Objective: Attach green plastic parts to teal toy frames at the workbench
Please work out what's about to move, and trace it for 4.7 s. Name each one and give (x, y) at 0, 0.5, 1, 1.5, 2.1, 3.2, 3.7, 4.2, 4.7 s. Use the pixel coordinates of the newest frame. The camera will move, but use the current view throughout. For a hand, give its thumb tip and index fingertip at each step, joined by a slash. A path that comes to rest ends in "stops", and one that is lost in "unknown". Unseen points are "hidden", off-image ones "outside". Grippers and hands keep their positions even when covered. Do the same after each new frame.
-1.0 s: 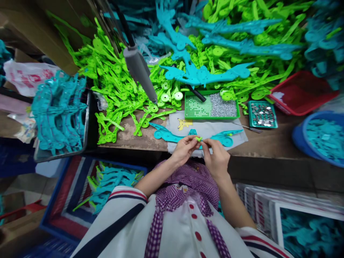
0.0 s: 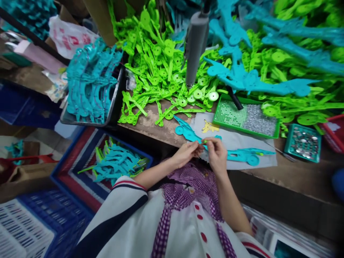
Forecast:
teal toy frame: (218, 148) (220, 150) (222, 151) (223, 151) (217, 171) outside hidden hidden hidden
teal toy frame: (250, 82) (250, 82) (250, 82) (250, 82) (250, 82) (250, 82) (263, 81) outside (234, 161)
small green plastic part: (204, 142) (180, 131) hidden hidden (186, 130) hidden hidden hidden hidden
left hand: (199, 143)/(200, 147) (188, 146)/(190, 144) (187, 145)/(189, 146) (186, 144)/(190, 145) (180, 145)/(187, 145) (234, 94)/(247, 81) (242, 93)/(261, 84) (239, 146)/(255, 134) (198, 155)/(203, 148)
right hand: (208, 143)/(206, 142) (184, 129)/(184, 129) (183, 132)/(182, 132) (182, 133)/(181, 133) (233, 190)/(233, 163) outside (312, 115)/(311, 109) (289, 135)/(275, 120) (230, 161)/(226, 156)

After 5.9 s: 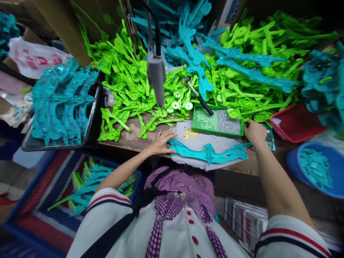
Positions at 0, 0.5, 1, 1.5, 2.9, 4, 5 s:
small green plastic part: (247, 124) (191, 127) (174, 142) (174, 143) (169, 140) stops
small green plastic part: hidden hidden hidden hidden (249, 132) (242, 150) (237, 147)
left hand: (175, 152)/(177, 135) (176, 152)/(177, 139) (176, 152)/(178, 140) (176, 152)/(178, 141) (170, 150)/(172, 132) (204, 162)/(209, 154) (205, 162)/(209, 155)
right hand: (243, 126)/(244, 125) (193, 125)/(194, 123) (175, 143)/(177, 142) (174, 144)/(176, 145) (243, 134)/(240, 134) (243, 151)/(241, 147) (238, 150)/(236, 147)

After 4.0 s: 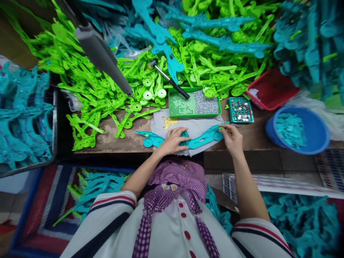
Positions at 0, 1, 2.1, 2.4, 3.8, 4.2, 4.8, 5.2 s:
teal toy frame: (160, 37) (160, 37) (160, 37) (160, 37) (160, 37) (160, 37) (158, 37) (161, 57)
left hand: (187, 149)/(191, 140) (188, 148)/(191, 141) (188, 148)/(191, 141) (188, 151)/(191, 140) (189, 168)/(200, 168) (188, 152)/(196, 149) (174, 69)/(177, 58) (165, 83)/(155, 71)

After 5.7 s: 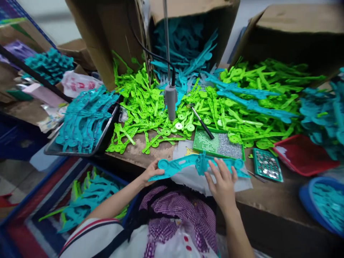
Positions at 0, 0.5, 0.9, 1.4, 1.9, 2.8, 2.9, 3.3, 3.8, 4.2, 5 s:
teal toy frame: hidden (185, 80) (186, 84) (198, 84) (216, 140) (209, 159) (208, 158) (209, 159) (204, 163) (197, 167) (196, 164)
small green plastic part: hidden hidden hidden hidden (246, 187) (238, 185) (233, 182) (234, 183) (227, 185) stops
small green plastic part: hidden hidden hidden hidden hidden hidden hidden hidden hidden (252, 152) (235, 164)
left hand: (164, 172)/(163, 164) (201, 131)/(203, 117) (183, 104)/(179, 95) (189, 106)/(186, 98) (191, 156)/(194, 153) (198, 174)/(205, 161) (200, 172)/(206, 161) (199, 170)/(204, 162) (191, 172)/(197, 166) (184, 174)/(193, 171) (216, 181)/(221, 173)
right hand: (207, 174)/(208, 164) (195, 173)/(193, 167) (253, 171)/(250, 168) (252, 154)/(248, 157) (244, 183)/(244, 184) (231, 182)/(232, 182) (230, 182)/(231, 182) (233, 184)/(233, 183) (245, 150)/(239, 148) (250, 154)/(250, 154) (236, 167)/(234, 167)

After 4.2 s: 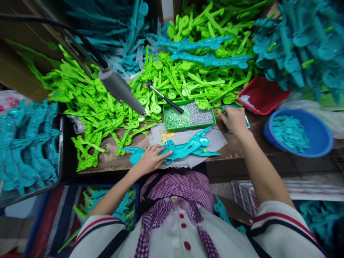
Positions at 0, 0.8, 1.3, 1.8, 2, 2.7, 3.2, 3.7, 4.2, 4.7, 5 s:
small green plastic part: (219, 112) (205, 131) (201, 131) (201, 132) stops
small green plastic part: hidden hidden hidden hidden hidden hidden (154, 134) (138, 139) stops
left hand: (164, 159)/(171, 152) (195, 152)/(198, 142) (195, 149)/(197, 144) (195, 150)/(197, 144) (195, 150)/(197, 144) (186, 155)/(189, 144) (139, 151)/(133, 144) (144, 150)/(140, 141) stops
right hand: (218, 114)/(219, 113) (207, 132)/(207, 133) (202, 131)/(201, 132) (198, 133)/(197, 134) (197, 135)/(195, 136) (217, 111)/(216, 114) (152, 134)/(153, 131) (139, 139)/(139, 139) (140, 138)/(139, 138) (142, 140)/(141, 138) (128, 131)/(127, 124)

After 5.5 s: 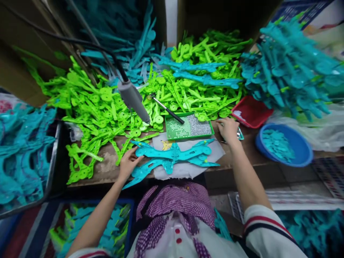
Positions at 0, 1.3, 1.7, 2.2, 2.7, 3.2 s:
small green plastic part: (220, 123) (154, 160) (138, 168) (139, 170) (135, 174) (136, 175)
left hand: (143, 154)/(138, 146) (143, 176)/(137, 167) (143, 178)/(135, 167) (143, 178)/(132, 170) (142, 177)/(129, 173) (142, 177)/(130, 175)
right hand: (217, 121)/(214, 121) (154, 163)/(158, 162) (136, 168)/(143, 169) (136, 170)/(143, 169) (135, 172)/(141, 172) (134, 175)/(139, 174)

